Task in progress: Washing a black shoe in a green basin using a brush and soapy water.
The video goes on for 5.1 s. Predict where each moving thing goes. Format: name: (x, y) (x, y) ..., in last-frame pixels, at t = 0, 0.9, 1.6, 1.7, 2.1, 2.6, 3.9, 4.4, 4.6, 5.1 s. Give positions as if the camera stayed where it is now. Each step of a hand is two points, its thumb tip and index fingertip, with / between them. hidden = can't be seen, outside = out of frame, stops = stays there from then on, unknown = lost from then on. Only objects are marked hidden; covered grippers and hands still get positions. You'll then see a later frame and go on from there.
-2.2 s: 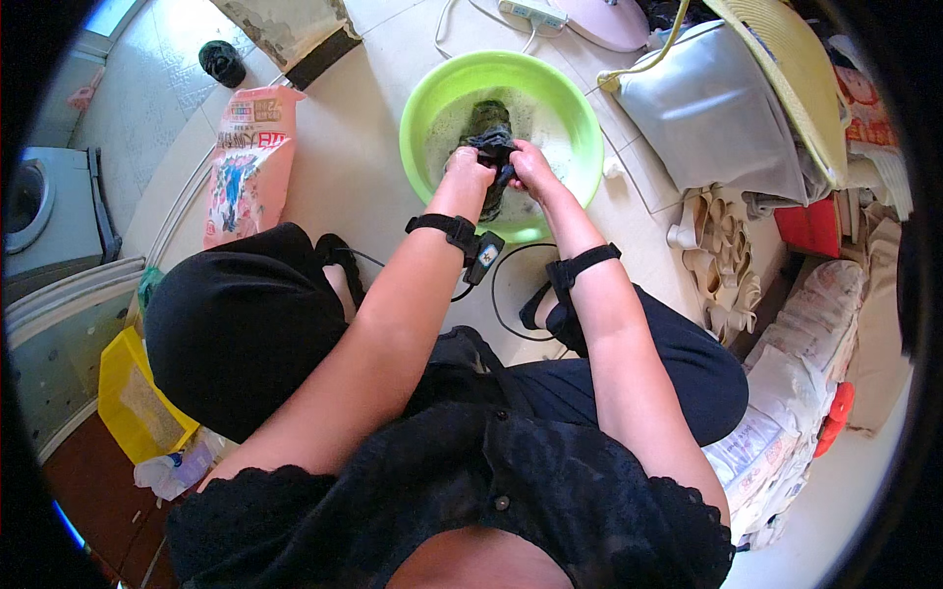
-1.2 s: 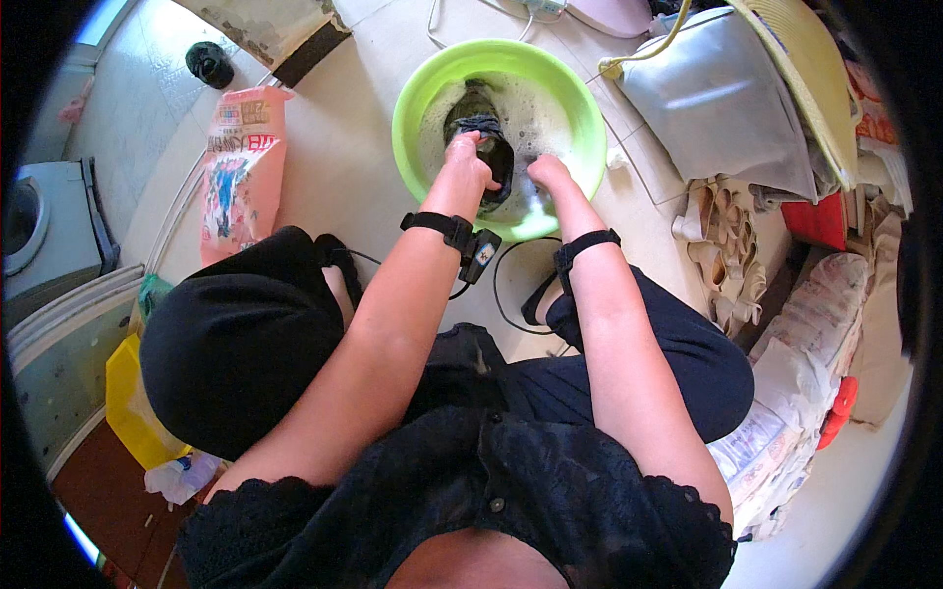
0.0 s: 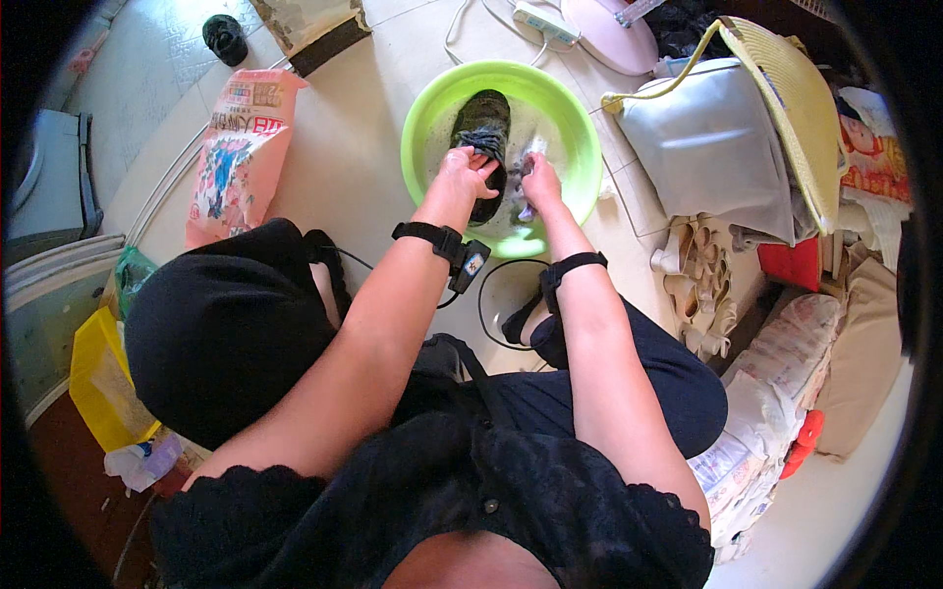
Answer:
black shoe: (482, 147) (475, 146) (492, 150) (498, 153) (502, 154) (496, 169) (500, 166) (498, 173) (499, 170) (509, 176)
light purple scrub brush: (530, 180) (522, 192) (527, 190) (540, 195) (556, 190) (528, 156) hidden (520, 172) stops
left hand: (468, 148)/(481, 145) (472, 145)/(485, 147) (454, 147)/(461, 147) (452, 156)/(451, 157) (472, 151)/(515, 162) (464, 162)/(510, 162) (475, 156)/(512, 160) (470, 162)/(503, 167) (471, 162)/(510, 166) (482, 163)/(523, 168)
right hand: (529, 173)/(529, 150) (553, 200)/(521, 173) (519, 158)/(515, 132) (525, 164)/(520, 135) (531, 150)/(525, 143) (547, 167)/(544, 164) (524, 155)/(523, 157) (524, 179)/(522, 175) (523, 154)/(527, 158) (524, 174)/(521, 170)

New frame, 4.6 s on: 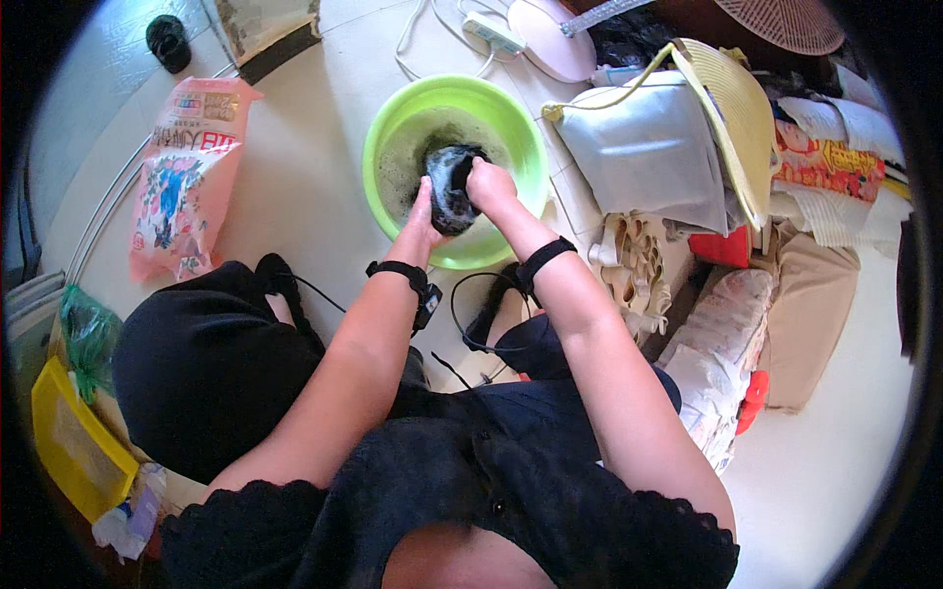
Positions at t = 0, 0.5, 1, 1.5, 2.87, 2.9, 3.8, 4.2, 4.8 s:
right hand: (475, 168)/(477, 171) (480, 189)/(476, 185) (479, 177)/(479, 176) (491, 205)/(484, 201) (465, 169)/(465, 170) (465, 171)/(465, 171) (468, 166)/(468, 168) (502, 200)/(495, 203) (460, 163)/(461, 165)

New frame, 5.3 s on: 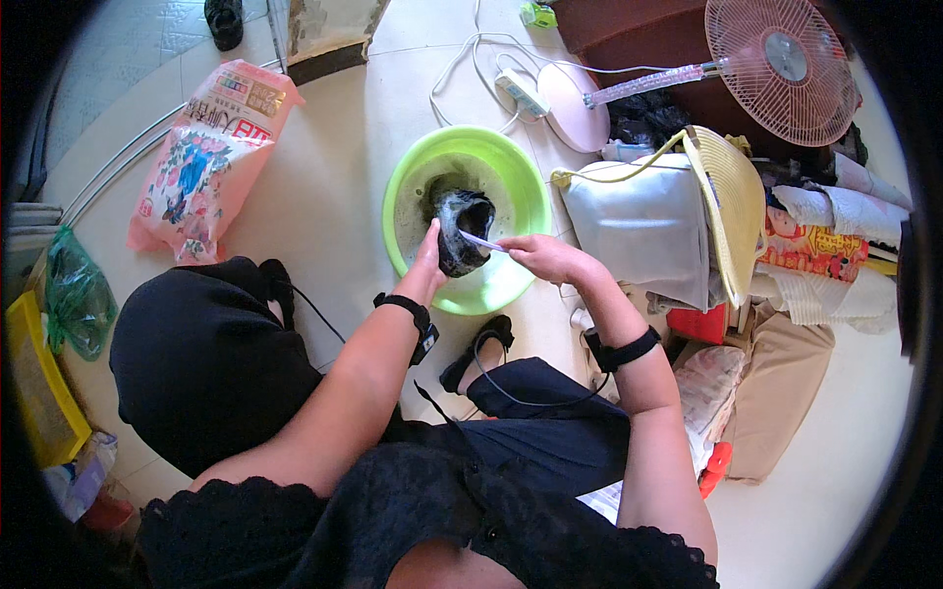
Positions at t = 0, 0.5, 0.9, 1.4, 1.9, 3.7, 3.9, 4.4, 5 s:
black shoe: (461, 227) (459, 227) (458, 231) (456, 225) (445, 227) (457, 235) (450, 232) (454, 230) (469, 251)
light purple scrub brush: (485, 243) (480, 238) (476, 234) (468, 235) (461, 236) hidden (462, 223) (470, 229) (506, 268)
left hand: (432, 217)/(462, 223) (437, 218)/(463, 224) (432, 221)/(459, 224) (431, 219)/(462, 222) (418, 218)/(453, 219) (430, 220)/(454, 228) (422, 217)/(452, 222) (423, 219)/(455, 221) (411, 193)/(409, 187)
right hand: (508, 252)/(496, 244) (479, 217)/(479, 218) (490, 245)/(479, 235) (470, 217)/(470, 212) (483, 247)/(469, 238) (470, 229)/(468, 223) (466, 233)/(461, 223) (477, 245)/(469, 241) (466, 248)/(462, 236)

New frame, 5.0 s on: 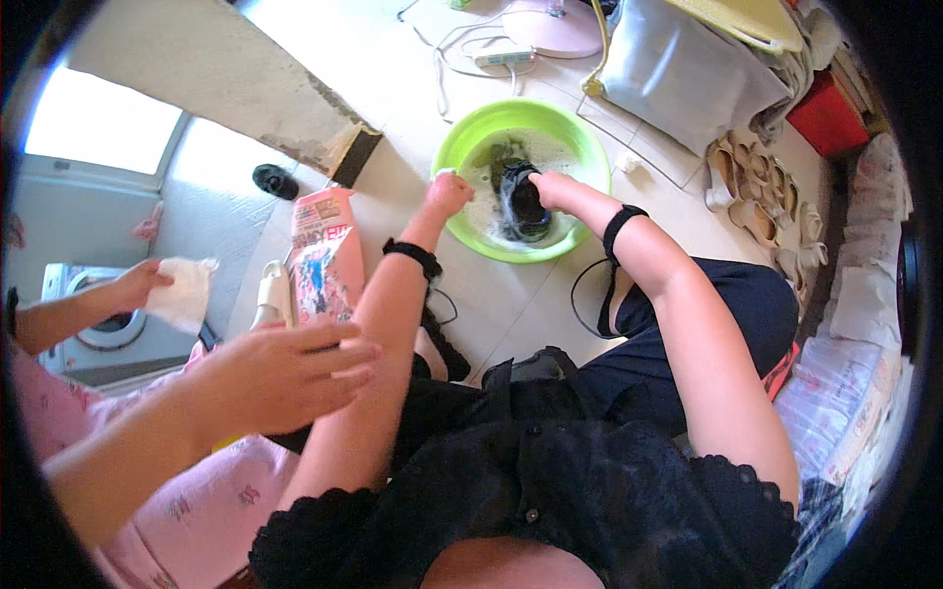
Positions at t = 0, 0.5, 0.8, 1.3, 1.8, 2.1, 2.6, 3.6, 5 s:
black shoe: (520, 197) (587, 228) stops
light purple scrub brush: (544, 191) (563, 204) stops
left hand: (466, 185)/(466, 182) (276, 121)/(255, 93) (195, 116)/(174, 101) (201, 121)/(182, 112) (214, 128)/(200, 120) (204, 141)/(192, 136) (226, 289)/(235, 286) (224, 294)/(234, 287) (575, 175)/(572, 133)
right hand: (547, 196)/(540, 189) (507, 114)/(500, 111) (398, 97)/(386, 92) (408, 71)/(401, 71) (395, 82)/(387, 80) (399, 71)/(391, 76) (407, 61)/(400, 66) (404, 59)/(399, 63) (356, 87)/(351, 87)

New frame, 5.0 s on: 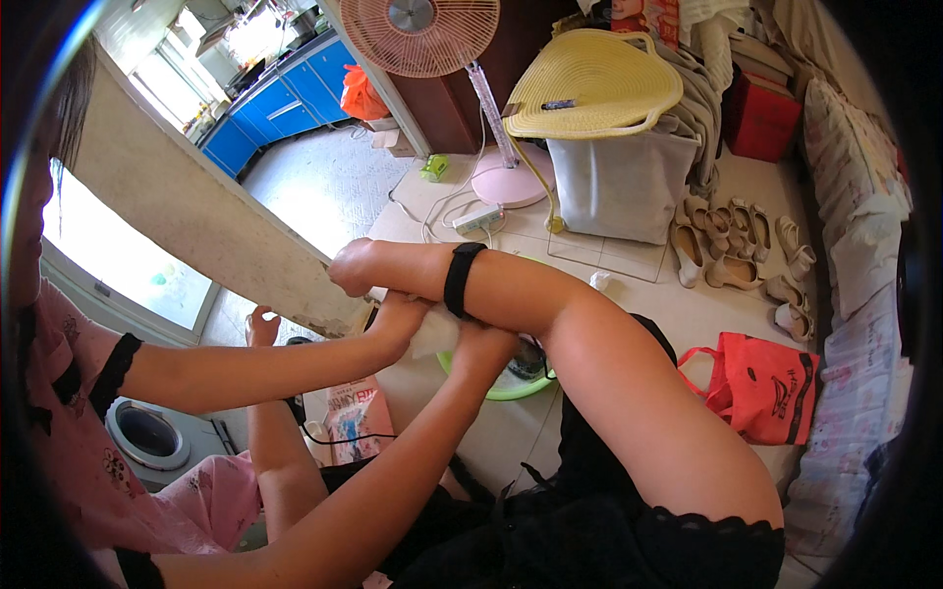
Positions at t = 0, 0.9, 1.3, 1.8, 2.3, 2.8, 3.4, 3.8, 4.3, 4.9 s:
right hand: (357, 286)/(355, 284) (329, 294)/(332, 289) (316, 296)/(320, 288) (322, 292)/(328, 286) (323, 290)/(330, 282) (330, 297)/(334, 291) (362, 290)/(365, 285) (481, 245)/(480, 242) (604, 218)/(604, 215) (579, 305)/(582, 300)

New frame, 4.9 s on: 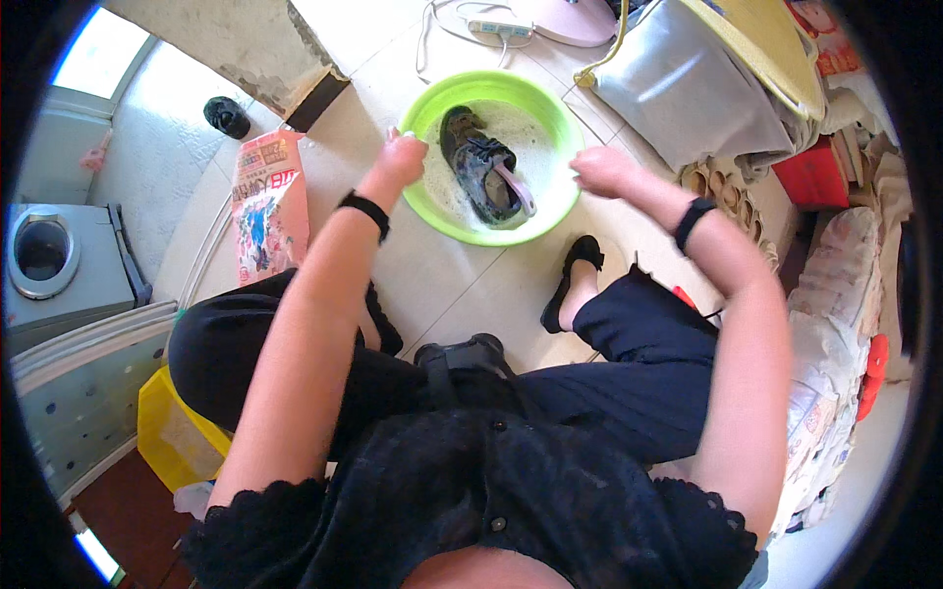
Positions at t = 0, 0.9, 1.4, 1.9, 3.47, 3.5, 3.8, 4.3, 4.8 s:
black shoe: (479, 163) (472, 163) (480, 170) (483, 164) (498, 150) (498, 151) (489, 139) (475, 175) (479, 186)
light purple scrub brush: (514, 187) (508, 191) (513, 189) hidden (540, 153) (540, 151) (553, 137) (492, 159) (482, 134)
left hand: (414, 164)/(421, 160) (473, 188)/(453, 168) (462, 165)/(462, 156) (479, 165)/(477, 170) (485, 143)/(493, 143) (486, 140)/(495, 140) (488, 130)/(494, 135) (463, 148)/(479, 147) (464, 153)/(476, 156)
right hand: (581, 178)/(585, 175) (492, 182)/(503, 177) (494, 185)/(503, 180) (498, 172)/(489, 144) (544, 152)/(541, 128) (539, 150)/(537, 125) (550, 136)/(550, 115) (491, 158)/(488, 141) (485, 140)/(484, 129)

